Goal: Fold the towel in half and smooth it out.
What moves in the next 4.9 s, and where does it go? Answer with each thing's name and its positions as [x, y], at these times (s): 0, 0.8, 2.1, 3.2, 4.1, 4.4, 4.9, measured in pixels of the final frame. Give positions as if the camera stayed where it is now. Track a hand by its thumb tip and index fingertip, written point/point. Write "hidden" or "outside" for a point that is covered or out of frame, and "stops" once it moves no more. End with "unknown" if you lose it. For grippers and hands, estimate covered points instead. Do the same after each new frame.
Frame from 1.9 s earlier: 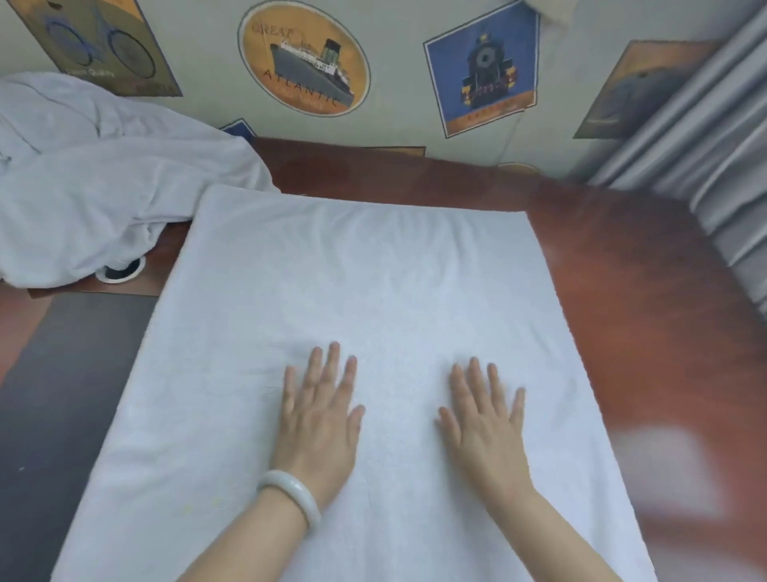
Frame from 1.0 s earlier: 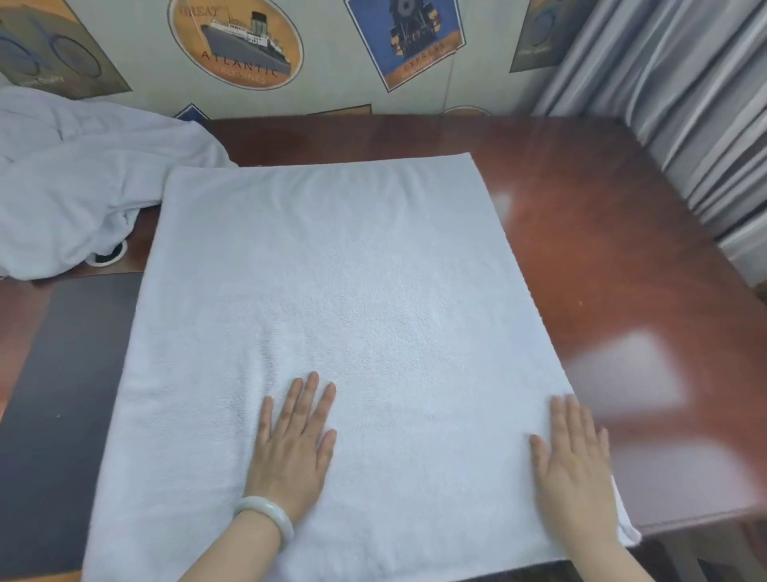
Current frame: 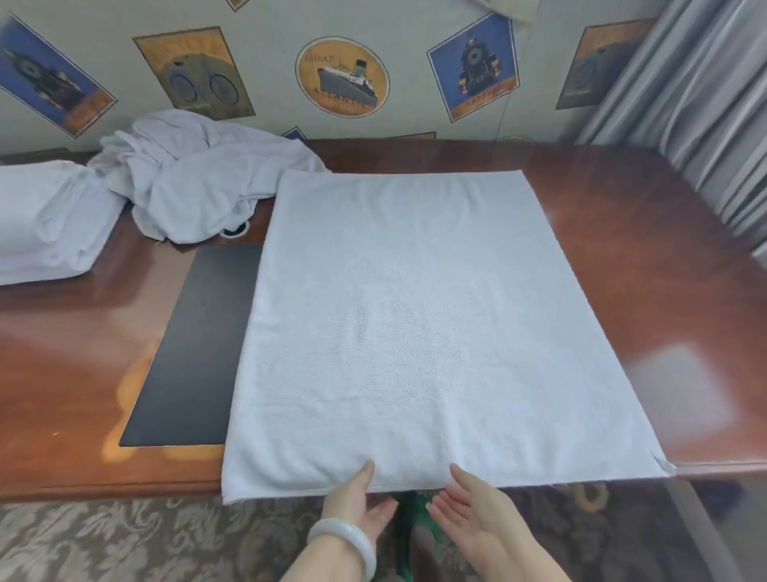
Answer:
white towel: [419, 318] [418, 294] [425, 276] [424, 308] [415, 275] [399, 259] [405, 271]
left hand: [382, 464]/[383, 475] [323, 404]/[324, 402] [379, 305]/[362, 275] [273, 316]/[261, 306] [273, 244]/[274, 255] [263, 235]/[264, 246] [273, 240]/[274, 247]
right hand: [440, 472]/[434, 491] [539, 403]/[530, 402] [464, 289]/[471, 261] [457, 306]/[457, 298] [437, 240]/[439, 240] [445, 222]/[453, 230] [450, 235]/[451, 238]

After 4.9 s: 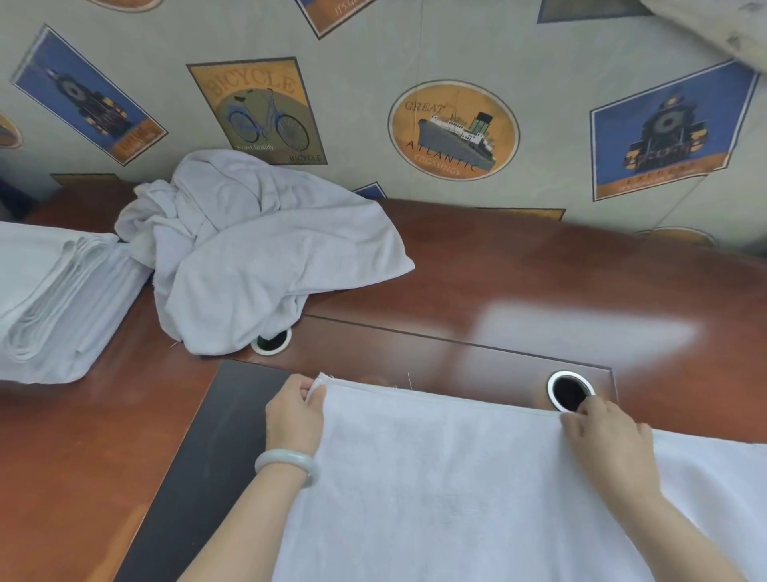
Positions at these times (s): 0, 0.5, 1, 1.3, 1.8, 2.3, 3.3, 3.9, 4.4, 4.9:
white towel: [509, 498] [501, 503] [515, 531] [524, 549] [520, 523] [523, 533] [524, 509] [521, 509] [567, 540] [634, 570]
left hand: [315, 385]/[316, 397] [366, 442]/[361, 399] [418, 475]/[417, 434] [553, 529]/[547, 474] [587, 512]/[567, 464] [577, 517]/[569, 461] [575, 520]/[567, 462] [573, 522]/[566, 464] [581, 512]/[557, 466] outside
right hand: [586, 423]/[588, 434] [491, 445]/[504, 407] [573, 512]/[582, 471] [607, 540]/[602, 495] [743, 535]/[764, 534] outside outside [762, 444]/outside outside outside

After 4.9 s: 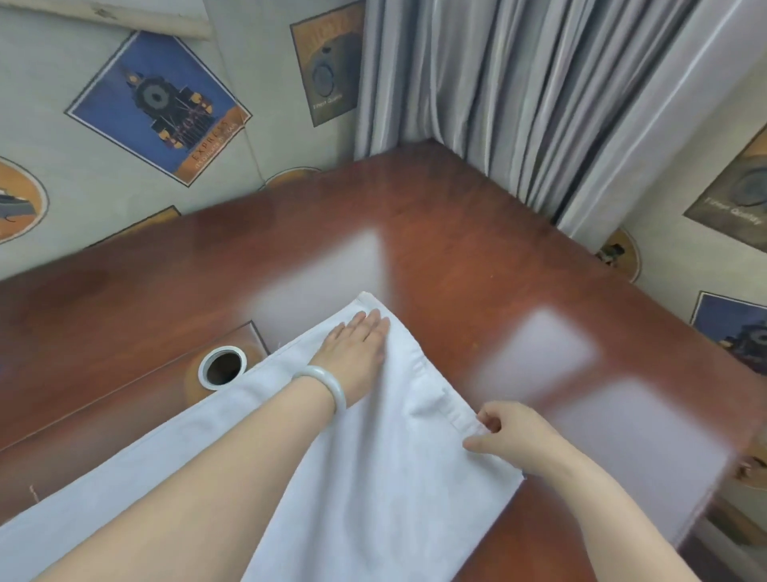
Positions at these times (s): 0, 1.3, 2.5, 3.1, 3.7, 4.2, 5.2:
white towel: [312, 468] [328, 467] [236, 526] [236, 532] [222, 529] outside outside
left hand: [375, 345]/[384, 310] [381, 343]/[372, 308] [314, 473]/[287, 433] [135, 533]/[120, 498] outside outside outside
right hand: [465, 445]/[480, 438] [526, 461]/[539, 463] [383, 439]/[379, 403] [309, 372]/[311, 340] [242, 429]/[239, 393] outside outside

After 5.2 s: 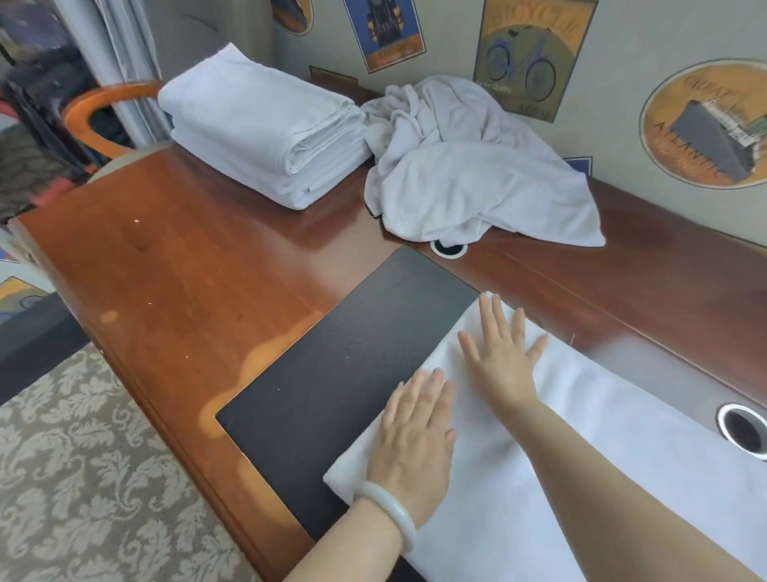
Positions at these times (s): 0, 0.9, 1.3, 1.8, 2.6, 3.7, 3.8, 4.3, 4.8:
white towel: [551, 468] [645, 580] [633, 568] [616, 553] [643, 565] [620, 541] [623, 540] [655, 569] [603, 542]
left hand: [446, 431]/[440, 394] [453, 425]/[448, 374] [468, 475]/[480, 428] outside/[649, 558] outside/[654, 548] [658, 506]/[656, 454] [660, 505]/[660, 453] [560, 396]/[550, 347] [560, 506]/[555, 463]
right hand: [465, 329]/[484, 296] [592, 562]/[636, 544] outside outside/[657, 566] outside/[719, 555] outside outside outside outside

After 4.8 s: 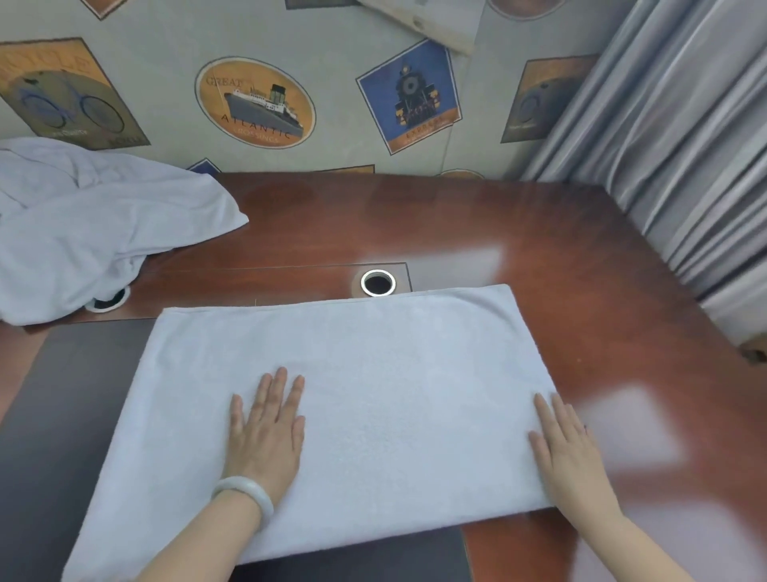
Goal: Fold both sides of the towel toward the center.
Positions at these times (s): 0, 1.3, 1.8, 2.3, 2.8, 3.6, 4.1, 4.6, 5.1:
white towel: [336, 414] [285, 424] [287, 421] [285, 427] [285, 423] [291, 426] [288, 422] stops
left hand: [295, 418]/[289, 393] [335, 419]/[334, 383] [357, 421]/[323, 389] [340, 428]/[325, 410] [340, 417]/[333, 412] [324, 441]/[326, 446] [315, 440]/[300, 437] [315, 459]/[304, 464] [343, 401]/[330, 367]
right hand: [536, 433]/[542, 401] [369, 448]/[361, 435] [349, 347]/[356, 333] [358, 329]/[363, 321] [344, 331]/[342, 331] [326, 325]/[335, 321] [321, 311]/[318, 303] [315, 340]/[323, 306] [378, 321]/[361, 296]

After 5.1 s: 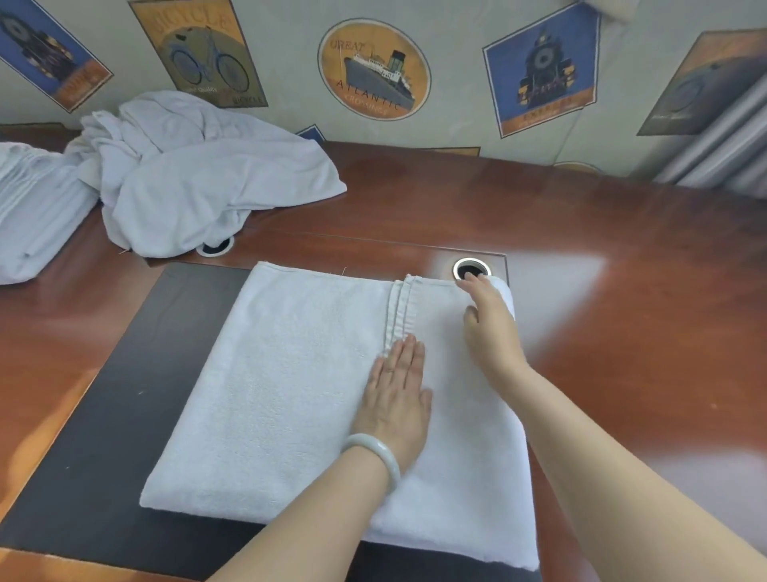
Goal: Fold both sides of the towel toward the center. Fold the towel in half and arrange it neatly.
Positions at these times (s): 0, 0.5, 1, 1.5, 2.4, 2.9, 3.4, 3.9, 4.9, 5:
white towel: [360, 402] [358, 396] [358, 381] [358, 364] [346, 395] [347, 402] [343, 408] [345, 407] [358, 402] [358, 405]
left hand: [423, 389]/[412, 351] [413, 317]/[405, 317] [425, 320]/[418, 287] [419, 325]/[419, 290] [410, 352]/[399, 312] [390, 459]/[375, 470] [399, 504]/[388, 503] [415, 495]/[413, 443] [221, 373]/[205, 377] [215, 373]/[227, 381]
right hand: [474, 312]/[458, 282] [468, 323]/[480, 291] [460, 316]/[475, 287] [472, 315]/[494, 287] [450, 395]/[472, 359] [429, 455]/[454, 409] [462, 484]/[487, 436] [445, 467]/[465, 422] [357, 404]/[396, 355] [379, 383]/[396, 354]

